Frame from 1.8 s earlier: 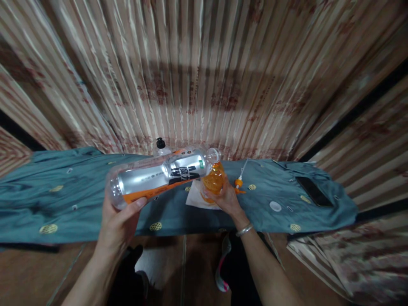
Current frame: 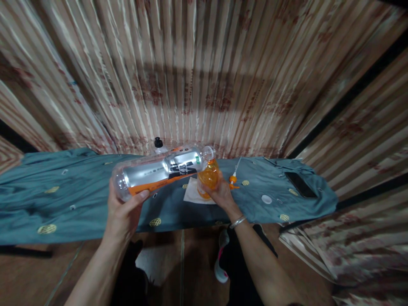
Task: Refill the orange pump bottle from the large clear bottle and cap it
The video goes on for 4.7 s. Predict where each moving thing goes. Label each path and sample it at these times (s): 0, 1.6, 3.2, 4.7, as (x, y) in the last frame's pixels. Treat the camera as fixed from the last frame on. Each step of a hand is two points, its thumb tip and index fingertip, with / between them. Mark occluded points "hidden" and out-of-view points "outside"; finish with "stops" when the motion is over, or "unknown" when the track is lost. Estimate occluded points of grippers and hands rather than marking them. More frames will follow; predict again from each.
left hand: (152, 187)/(131, 165) (148, 188)/(131, 163) (150, 185)/(128, 159) (148, 185)/(125, 158)

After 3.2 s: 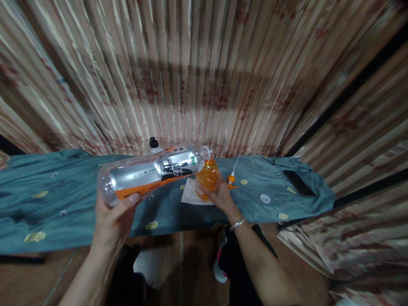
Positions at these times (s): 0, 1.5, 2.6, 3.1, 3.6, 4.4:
left hand: (144, 190)/(121, 161) (142, 189)/(117, 160) (140, 190)/(119, 161) (141, 190)/(119, 162) (141, 189)/(111, 155) (141, 189)/(118, 160)

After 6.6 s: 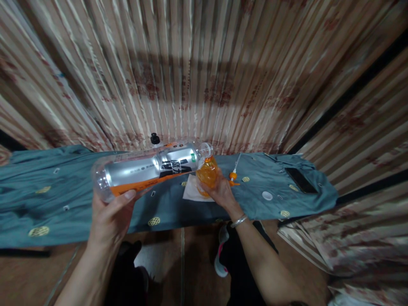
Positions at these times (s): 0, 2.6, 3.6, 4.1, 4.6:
left hand: (141, 186)/(118, 160) (142, 189)/(112, 158) (141, 189)/(119, 159) (145, 187)/(133, 169) (147, 185)/(132, 166)

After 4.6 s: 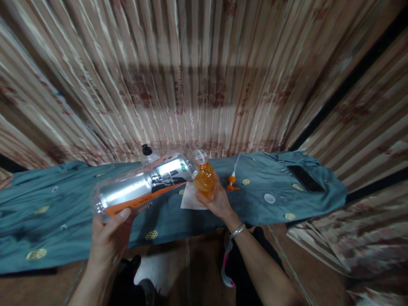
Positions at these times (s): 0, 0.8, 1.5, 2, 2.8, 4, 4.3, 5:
large clear bottle with silver and orange label: (147, 184) (149, 185) (149, 188) (152, 185) (151, 186) (153, 192) (152, 192) (147, 194)
left hand: (135, 203)/(122, 183) (134, 199)/(114, 175) (134, 204)/(118, 179) (136, 205)/(119, 183) (139, 209)/(114, 184) (140, 215)/(122, 194) (141, 219)/(120, 195) (142, 223)/(111, 198)

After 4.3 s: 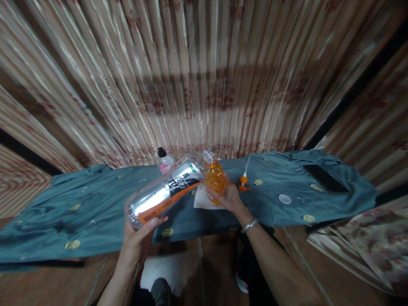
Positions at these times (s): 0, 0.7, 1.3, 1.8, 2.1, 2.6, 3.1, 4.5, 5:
large clear bottle with silver and orange label: (168, 190) (164, 191) (163, 190) (161, 189) (161, 189) (166, 188) (177, 188) hidden (163, 187)
left hand: (160, 214)/(140, 193) (161, 216)/(134, 194) (156, 211)/(138, 186) (151, 210)/(138, 187) (152, 209)/(140, 186) (156, 210)/(142, 187) (172, 215)/(152, 193) unknown

